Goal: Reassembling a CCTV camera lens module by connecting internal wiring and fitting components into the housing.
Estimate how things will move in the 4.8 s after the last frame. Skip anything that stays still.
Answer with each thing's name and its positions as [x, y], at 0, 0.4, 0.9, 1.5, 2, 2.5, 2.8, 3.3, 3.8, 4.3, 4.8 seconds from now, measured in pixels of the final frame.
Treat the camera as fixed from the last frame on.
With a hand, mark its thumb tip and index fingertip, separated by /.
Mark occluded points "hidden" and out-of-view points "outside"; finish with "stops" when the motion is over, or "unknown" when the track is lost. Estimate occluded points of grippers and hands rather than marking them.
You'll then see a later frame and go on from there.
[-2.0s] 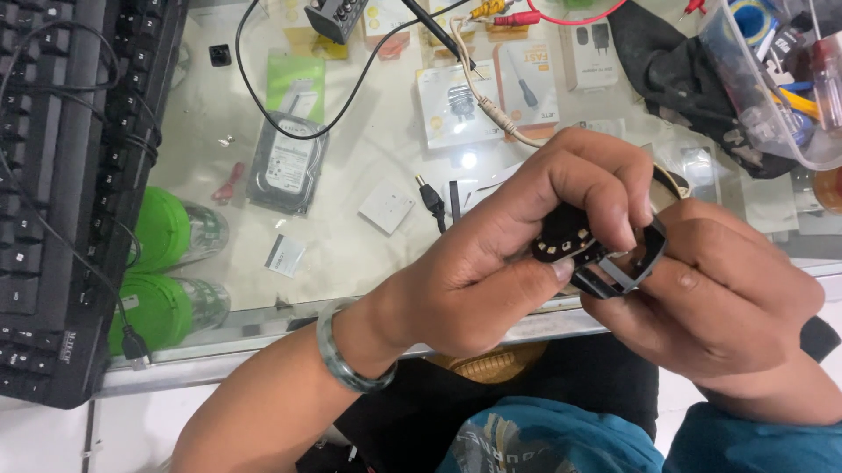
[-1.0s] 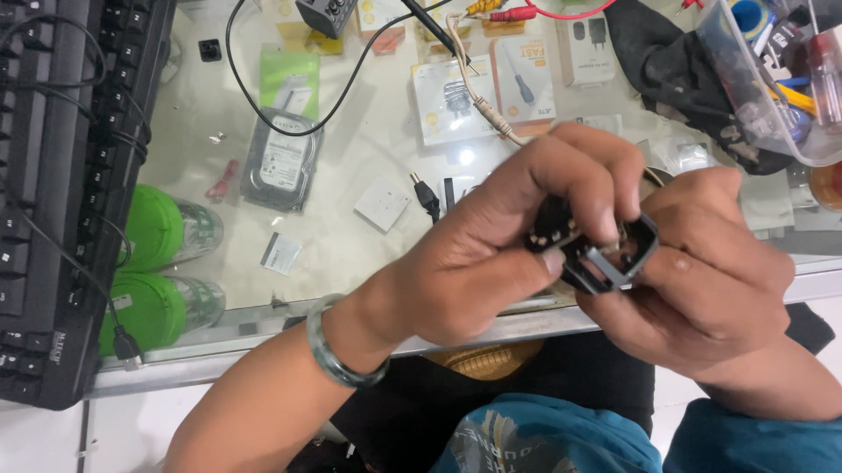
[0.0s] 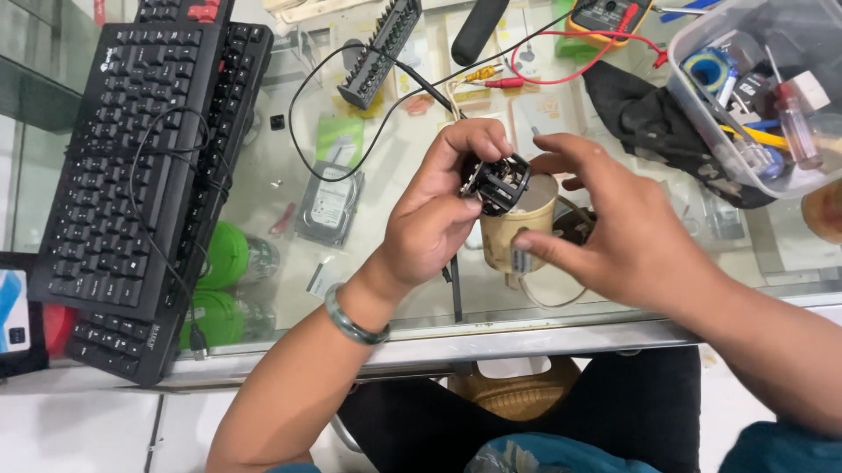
black camera lens module with LED ring: [496, 183] [495, 180] [508, 209] [514, 231] [519, 236] [523, 232] [517, 219] [508, 217] [508, 220] [499, 220] [493, 217]
beige CCTV camera housing with cable: [518, 230] [522, 228] [548, 218] [551, 221] [549, 226] [557, 237] [542, 237] [534, 244] [524, 255] stops
left hand: [474, 206]/[490, 156] [491, 212]/[510, 156] [503, 232]/[527, 193] [523, 249]/[546, 222] [523, 259]/[551, 227] [525, 257]/[552, 217] [521, 246]/[544, 198] [523, 248]/[548, 198] [489, 240]/[548, 207] [491, 247]/[528, 200] [479, 245]/[512, 211]
right hand: [517, 252]/[540, 140] [505, 272]/[540, 158] [517, 272]/[550, 158] [523, 258]/[562, 173] [519, 264]/[551, 177] [514, 279]/[546, 186] [513, 272]/[540, 176] [511, 251]/[530, 186] [516, 252]/[534, 192] [528, 249]/[530, 181] [523, 243]/[524, 182]

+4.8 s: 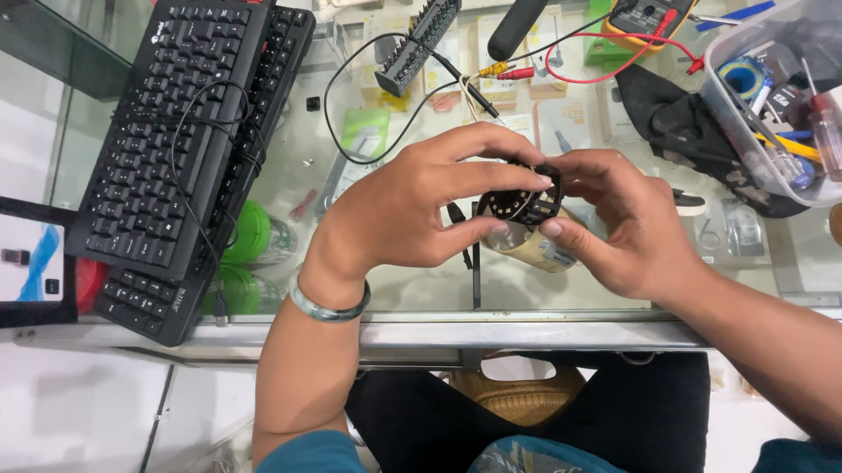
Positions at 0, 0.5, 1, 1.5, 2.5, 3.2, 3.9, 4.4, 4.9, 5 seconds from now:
black camera lens module with LED ring: [521, 197] [520, 199] [522, 208] [522, 210] [541, 203] [542, 210] [549, 194] [556, 198] [545, 200] [543, 198]
left hand: [506, 222]/[544, 185] [501, 217]/[540, 181] [497, 216]/[538, 199] [496, 234]/[547, 154] [531, 249]/[557, 147] [529, 255]/[559, 179] [546, 239]/[566, 154] [564, 245]/[577, 174] [574, 238]/[581, 173] [571, 235]/[580, 173]
right hand: [547, 226]/[553, 167] [542, 237]/[553, 171] [542, 249]/[552, 180] [542, 250]/[556, 181] [542, 245]/[585, 197] [541, 252]/[581, 220] [574, 219]/[586, 194] [587, 211]/[594, 198] [585, 204]/[583, 199] [583, 204]/[582, 200]

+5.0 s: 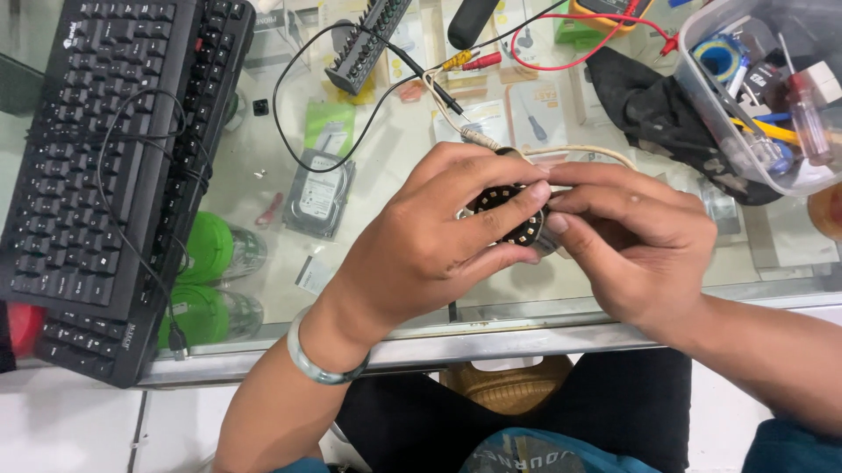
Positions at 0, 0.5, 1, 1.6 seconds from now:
black camera lens module with LED ring: [512, 212] [531, 208] [530, 212] [534, 203]
left hand: [545, 248]/[548, 190] [546, 261]/[545, 160] [489, 219]/[503, 171] [514, 234]/[551, 174]
right hand: [556, 215]/[554, 210] [558, 222]/[577, 185] [572, 225]/[581, 192] [574, 217]/[577, 183]

